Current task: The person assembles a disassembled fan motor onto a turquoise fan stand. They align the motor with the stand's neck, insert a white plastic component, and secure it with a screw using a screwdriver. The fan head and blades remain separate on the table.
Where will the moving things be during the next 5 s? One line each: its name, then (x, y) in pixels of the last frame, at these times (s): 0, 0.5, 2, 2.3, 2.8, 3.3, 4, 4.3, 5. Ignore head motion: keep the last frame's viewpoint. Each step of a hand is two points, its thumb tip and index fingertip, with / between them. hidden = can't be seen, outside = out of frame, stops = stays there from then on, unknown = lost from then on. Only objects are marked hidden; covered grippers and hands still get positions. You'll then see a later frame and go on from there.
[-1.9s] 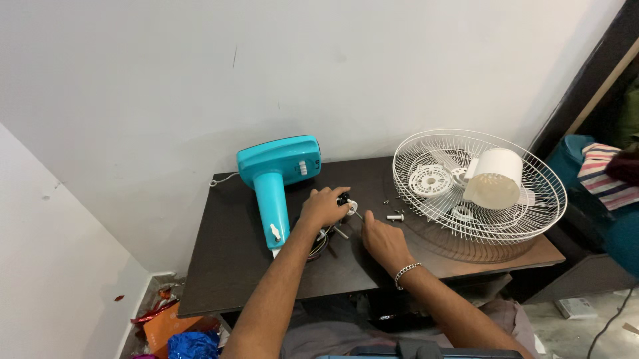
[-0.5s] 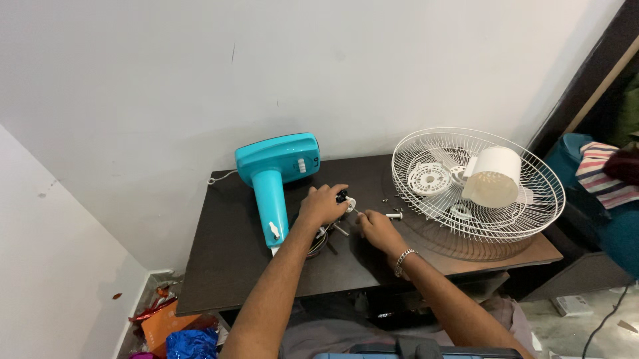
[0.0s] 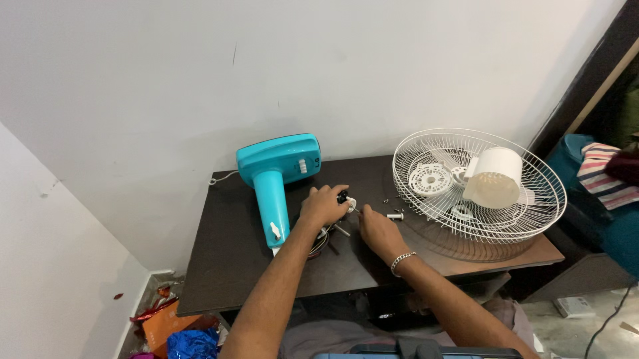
right hand: (360, 216)/(366, 219) (359, 216)/(358, 218) (362, 213)/(360, 220) (361, 215)/(365, 215) (359, 211)/(359, 215) (357, 215)/(355, 213) (356, 217)/(361, 218) (358, 214)/(352, 220) (359, 218)/(359, 214)

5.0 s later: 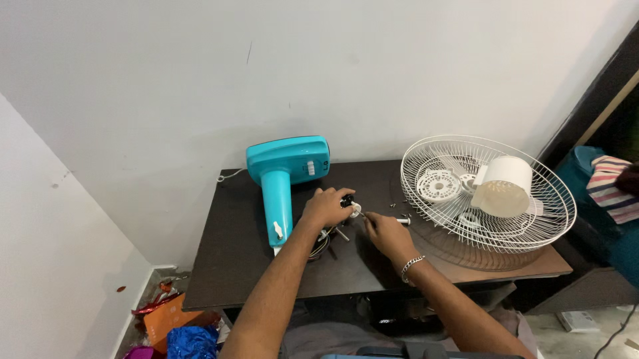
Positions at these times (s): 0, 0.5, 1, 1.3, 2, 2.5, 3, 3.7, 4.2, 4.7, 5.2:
screwdriver: (365, 217) (363, 217) (363, 219) (362, 219) (360, 221) (419, 214) (404, 222) (393, 225) (379, 216) (374, 215) (373, 215)
small metal screw: (405, 215) (405, 215) (405, 215) (405, 215) (405, 215) hidden hidden hidden (365, 221) stops
right hand: (366, 221)/(366, 217) (365, 223)/(365, 216) (363, 221)/(364, 222) (360, 220)/(353, 224) (362, 218)/(360, 223) (407, 216)/(408, 214) (402, 227)/(404, 222) (396, 233)/(398, 227) (369, 222)/(365, 224) (363, 220)/(360, 222) (363, 220)/(362, 217)

